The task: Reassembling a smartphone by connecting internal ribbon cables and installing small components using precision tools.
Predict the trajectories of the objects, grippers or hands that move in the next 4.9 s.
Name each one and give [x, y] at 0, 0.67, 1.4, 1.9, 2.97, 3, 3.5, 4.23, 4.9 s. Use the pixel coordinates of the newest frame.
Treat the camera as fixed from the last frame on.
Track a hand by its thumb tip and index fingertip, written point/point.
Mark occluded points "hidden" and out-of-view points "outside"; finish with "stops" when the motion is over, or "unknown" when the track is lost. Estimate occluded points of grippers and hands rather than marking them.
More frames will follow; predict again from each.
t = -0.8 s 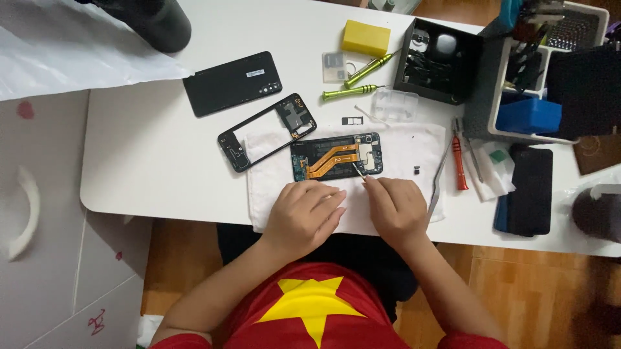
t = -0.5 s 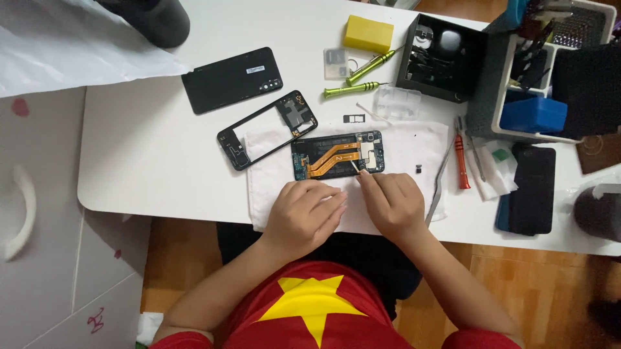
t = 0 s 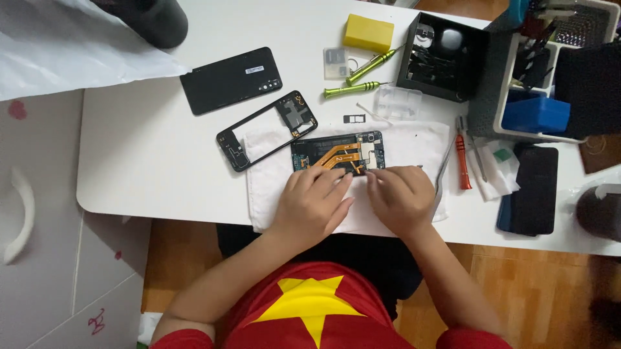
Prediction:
left hand: [351, 196]/[352, 178] [353, 192]/[356, 168] [356, 195]/[357, 170] [355, 195]/[358, 170] [357, 190]/[360, 161] stops
right hand: [371, 170]/[371, 171] [377, 170]/[365, 162] [379, 175]/[364, 164] [372, 173]/[364, 167] [389, 166]/[376, 152] [389, 167]/[376, 152] [382, 171]/[368, 161] [413, 171]/[398, 156] [427, 167]/[422, 166]

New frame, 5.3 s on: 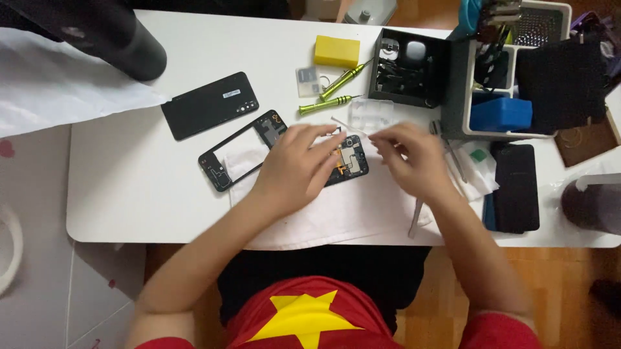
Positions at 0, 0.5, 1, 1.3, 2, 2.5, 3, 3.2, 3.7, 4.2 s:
opened phone body with orange ribbon cables: [323, 166] [329, 165] [333, 165] [333, 165] [322, 163] [322, 162] [323, 160] [325, 165] [324, 170] [333, 176]
tiny black camera module: [374, 142] [366, 145] [359, 147] [358, 147] [357, 150] hidden hidden hidden hidden hidden
left hand: [336, 159]/[346, 136] [343, 145]/[351, 135] [348, 152]/[351, 146] [346, 153]/[351, 148] [353, 165]/[354, 158] [356, 171]/[356, 159] [357, 173]/[351, 161] [340, 165]/[344, 145] [290, 198]/[280, 159] [283, 198]/[266, 167]
right hand: [378, 141]/[372, 138] [372, 149]/[367, 144] [367, 154]/[364, 146] [368, 155]/[364, 146] [365, 155]/[365, 147] [395, 132]/[397, 125] [419, 116]/[414, 110] [391, 136]/[388, 121] [356, 188]/[350, 144] [366, 193]/[354, 148]

